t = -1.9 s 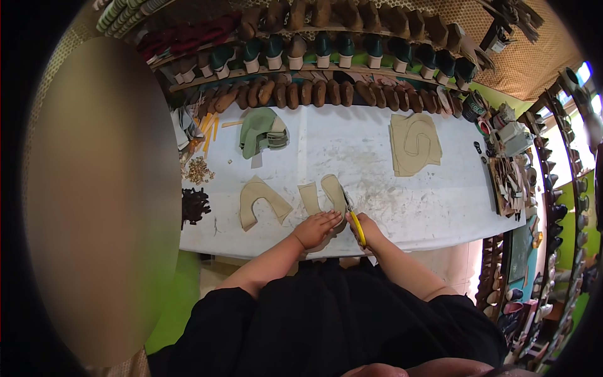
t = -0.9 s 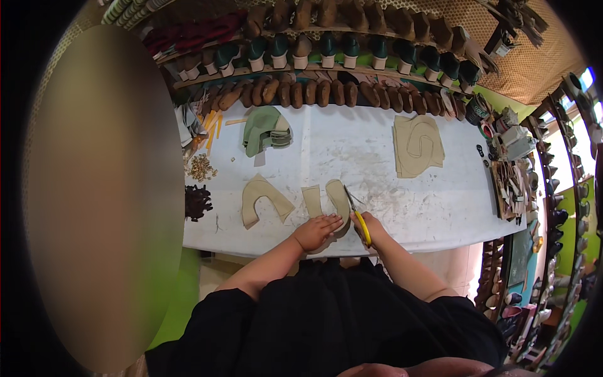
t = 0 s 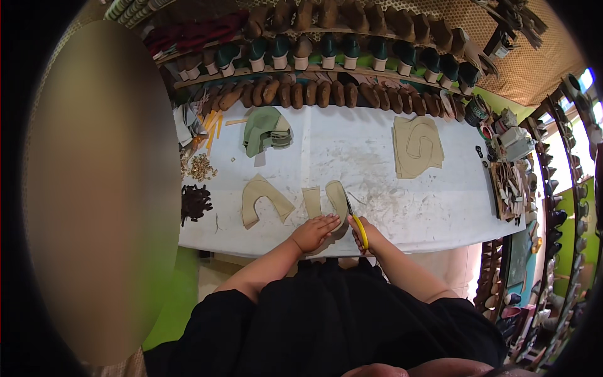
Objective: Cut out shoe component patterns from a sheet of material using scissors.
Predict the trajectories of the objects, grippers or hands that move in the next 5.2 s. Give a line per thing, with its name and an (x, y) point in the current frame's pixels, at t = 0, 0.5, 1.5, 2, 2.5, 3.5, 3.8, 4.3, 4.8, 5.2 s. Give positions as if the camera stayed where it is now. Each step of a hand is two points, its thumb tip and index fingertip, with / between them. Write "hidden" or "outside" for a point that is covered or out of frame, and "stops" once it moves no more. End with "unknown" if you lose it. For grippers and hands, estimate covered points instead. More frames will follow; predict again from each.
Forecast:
scissors with yellow and red handles: (355, 218) (353, 218) (354, 219) (352, 218) (350, 218) (389, 196) stops
beige U-shaped shoe upper piece: (341, 210) (341, 211) (342, 212) (339, 213) (337, 214) (341, 223) (341, 227) (340, 227) (307, 143) (334, 217)
thin trimmed strip of material: (357, 198) (357, 198) (357, 198) (357, 198) (357, 198) (357, 198) (357, 198) (353, 194) (348, 198) (338, 203)
left hand: (330, 234)/(340, 220) (330, 235)/(340, 221) (331, 238)/(342, 225) (331, 239)/(342, 226) (331, 239)/(342, 227) (331, 246)/(336, 227) (329, 248)/(333, 228) (323, 236)/(326, 227) (297, 171)/(299, 160) (326, 231)/(327, 220)
right hand: (347, 216)/(352, 227) (346, 216)/(351, 227) (346, 220)/(358, 226) (344, 218)/(354, 225) (343, 219)/(355, 224) (387, 206)/(398, 195) (360, 205)/(365, 190) (353, 199)/(351, 195) (345, 204)/(347, 198) (356, 198)/(358, 196)

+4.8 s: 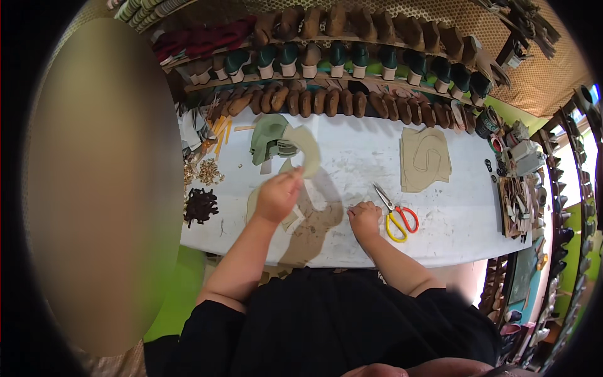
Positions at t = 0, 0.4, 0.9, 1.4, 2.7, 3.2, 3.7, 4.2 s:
beige U-shaped shoe upper piece: (310, 156) (336, 227) (328, 235) (328, 235) (332, 234) (332, 233) (332, 233) (341, 187)
thin trimmed strip of material: (351, 209) (339, 215) (320, 224) hidden hidden hidden hidden hidden
left hand: (299, 183)/(302, 172) (328, 241)/(329, 230) (317, 227)/(318, 215) (243, 217)/(241, 216) (317, 244)/(311, 229) (323, 239)/(306, 226) (320, 231)/(308, 227) (313, 185)/(307, 180)
right hand: (348, 215)/(351, 209) (360, 208)/(362, 207) (326, 221)/(328, 223) (290, 229)/(290, 229) (341, 199)/(340, 191) (336, 204)/(337, 199) (362, 218)/(363, 219) (364, 206)/(364, 208)

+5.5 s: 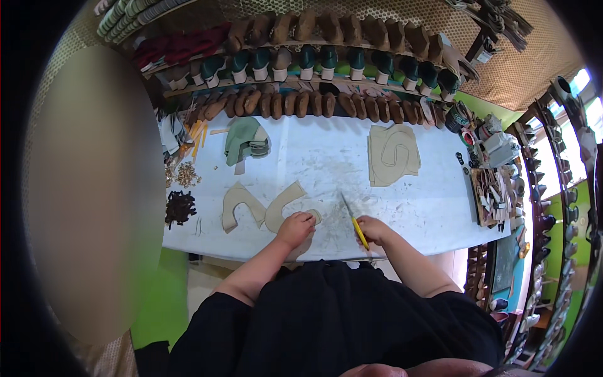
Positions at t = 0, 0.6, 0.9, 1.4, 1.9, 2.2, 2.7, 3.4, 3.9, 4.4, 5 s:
scissors with yellow and red handles: (354, 221) (336, 241) (331, 238) (331, 239) (327, 241) (327, 241) (325, 243) (325, 242) (331, 241) stops
right hand: (355, 230)/(351, 226) (332, 241)/(335, 250) (326, 241)/(330, 247) (327, 241)/(328, 250) (320, 242)/(325, 248) (321, 243)/(326, 250) (320, 244)/(326, 253) (320, 244)/(325, 252) (326, 243)/(332, 253) stops

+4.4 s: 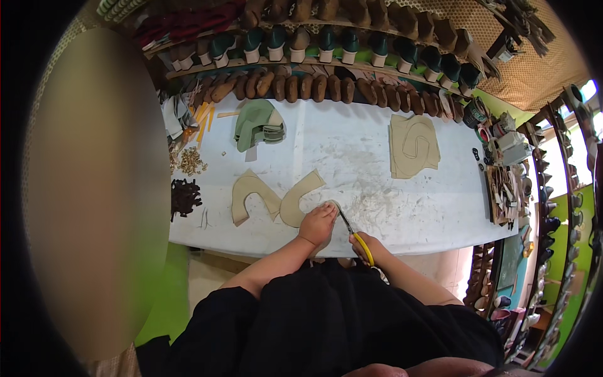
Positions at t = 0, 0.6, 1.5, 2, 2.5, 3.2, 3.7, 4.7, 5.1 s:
scissors with yellow and red handles: (354, 234) (351, 231) (352, 234) (351, 230) (354, 231) (358, 227) (359, 223) (362, 220) (384, 198)
left hand: (334, 218)/(336, 210) (332, 221)/(336, 211) (332, 221)/(337, 212) (333, 222)/(338, 214) (334, 224)/(338, 215) (334, 224)/(339, 215) (334, 224)/(339, 217) (336, 226)/(341, 218) (335, 238)/(338, 221)
right hand: (350, 236)/(353, 246) (347, 234)/(349, 243) (347, 237)/(352, 247) (347, 231)/(348, 241) (349, 232)/(354, 243) (353, 229)/(359, 236) (354, 228)/(362, 231) (359, 224)/(368, 230) (382, 206)/(392, 197)

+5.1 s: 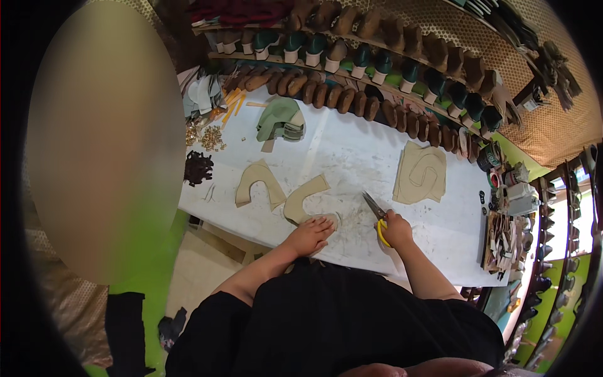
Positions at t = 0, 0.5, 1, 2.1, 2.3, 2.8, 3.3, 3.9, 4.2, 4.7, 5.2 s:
scissors with yellow and red handles: (381, 217) (384, 221) (381, 221) (395, 231) stops
beige U-shaped shoe upper piece: (293, 205) (291, 207) (291, 204) (298, 199) (298, 199) (298, 199) (300, 200) (343, 182) (343, 175) (313, 182) (310, 181)
left hand: (325, 243)/(332, 228) (279, 224)/(269, 206) (334, 217)/(335, 210) (336, 211)/(338, 201) (290, 184)/(289, 177) (206, 192)/(206, 190) (293, 216)/(285, 214) (346, 183)/(339, 178) (340, 171)/(334, 164) (307, 215)/(303, 192) (311, 230)/(311, 218)
right hand: (377, 224)/(389, 218) (382, 230)/(390, 217) (381, 229)/(389, 218) (391, 242)/(404, 229) (394, 244)/(407, 230) (397, 240)/(408, 226) (397, 241)/(408, 228) (393, 243)/(404, 228) stops

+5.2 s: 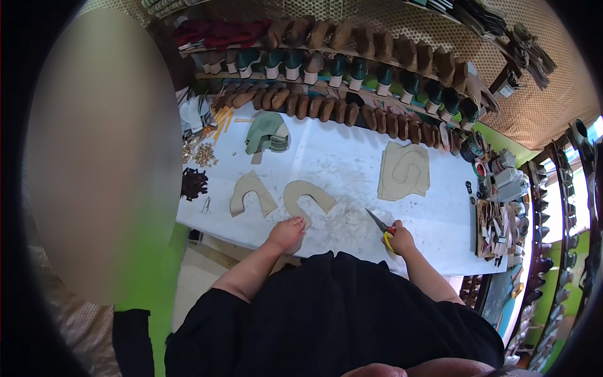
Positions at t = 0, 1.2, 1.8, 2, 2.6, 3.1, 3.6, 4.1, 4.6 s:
scissors with yellow and red handles: (385, 229) (333, 236) (330, 233) (330, 233) (330, 234) (330, 235) stops
right hand: (381, 240)/(395, 227) (326, 235)/(337, 245) (323, 235)/(336, 244) (324, 236)/(336, 245) (324, 235)/(336, 245) (324, 237)/(335, 246) (323, 235)/(335, 249) (324, 240)/(335, 248) (321, 241)/(332, 247)

